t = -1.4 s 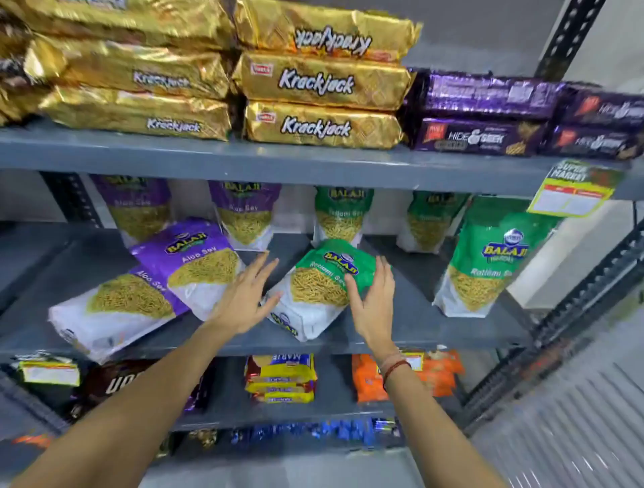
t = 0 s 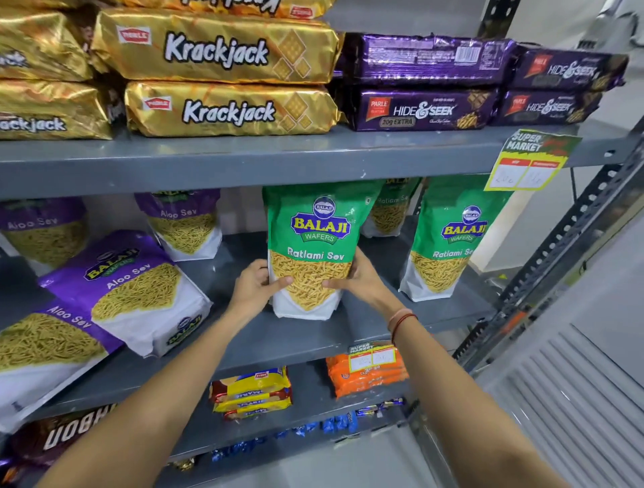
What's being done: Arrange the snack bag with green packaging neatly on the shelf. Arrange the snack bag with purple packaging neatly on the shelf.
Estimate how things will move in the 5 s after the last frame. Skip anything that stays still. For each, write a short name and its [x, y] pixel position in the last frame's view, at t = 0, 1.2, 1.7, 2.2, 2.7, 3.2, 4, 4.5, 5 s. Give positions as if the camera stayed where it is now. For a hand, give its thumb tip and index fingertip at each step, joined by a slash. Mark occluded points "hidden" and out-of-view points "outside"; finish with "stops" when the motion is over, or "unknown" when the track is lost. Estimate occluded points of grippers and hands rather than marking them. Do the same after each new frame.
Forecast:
green Balaji Ratlami Sev bag: [314, 247] [343, 248] stops
purple Balaji Aloo Sev bag: [136, 292] [127, 292] [126, 289] [145, 266] [199, 258] [215, 261] [209, 260] stops
purple Balaji Aloo Sev bag: [42, 354] [42, 354] [42, 354] [42, 354] [42, 354] [42, 354] [37, 344] [13, 306] outside
left hand: [290, 279]/[279, 269] [132, 289]/[104, 287] [148, 315]/[149, 323] [153, 340]/[141, 317] [199, 329]/[182, 295] [205, 327]/[185, 295] [15, 331]/[18, 340] outside/[1, 342] outside
right hand: [323, 286]/[333, 252] [222, 283]/[232, 277] [173, 297]/[187, 298] [183, 326]/[206, 308] [228, 316]/[242, 286] [228, 328]/[255, 295] [49, 338]/[84, 346] [31, 357]/[65, 313] [20, 343]/[50, 290]

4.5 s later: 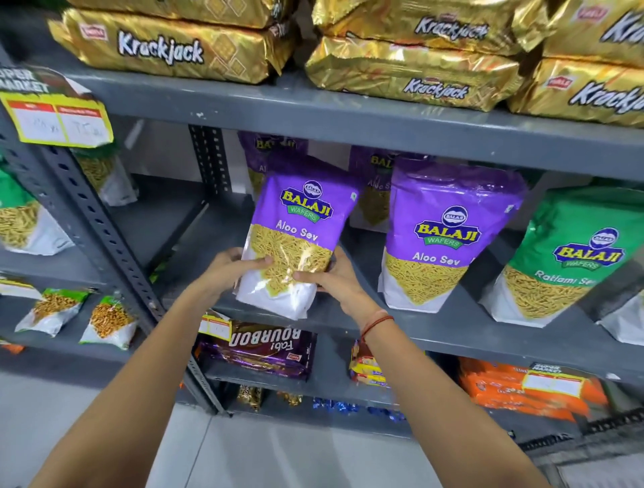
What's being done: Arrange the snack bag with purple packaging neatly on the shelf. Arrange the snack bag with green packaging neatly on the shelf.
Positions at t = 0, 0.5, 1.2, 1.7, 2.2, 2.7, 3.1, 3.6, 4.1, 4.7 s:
purple Balaji Aloo Sev bag: [441, 236] [441, 236] [441, 236] [441, 236] [441, 236] [441, 237] [411, 234] [395, 235] stops
purple Balaji Aloo Sev bag: [297, 233] [269, 211] [257, 214] [241, 213] [229, 214] stops
left hand: [273, 263]/[262, 258] [259, 261]/[249, 239] [196, 151]/[212, 153] [182, 143]/[191, 143] [284, 244]/[291, 257] [408, 287]/[396, 264] [381, 291]/[368, 269] [365, 298]/[353, 280] [393, 296]/[373, 289] [403, 297]/[371, 285]
right hand: [292, 276]/[310, 249] [282, 263]/[301, 227] [262, 279]/[284, 256] [252, 278]/[274, 258] [354, 305]/[364, 294] [420, 304]/[450, 279] [400, 300]/[424, 277] [389, 301]/[405, 289] [477, 317]/[481, 316] [537, 303]/[567, 311]

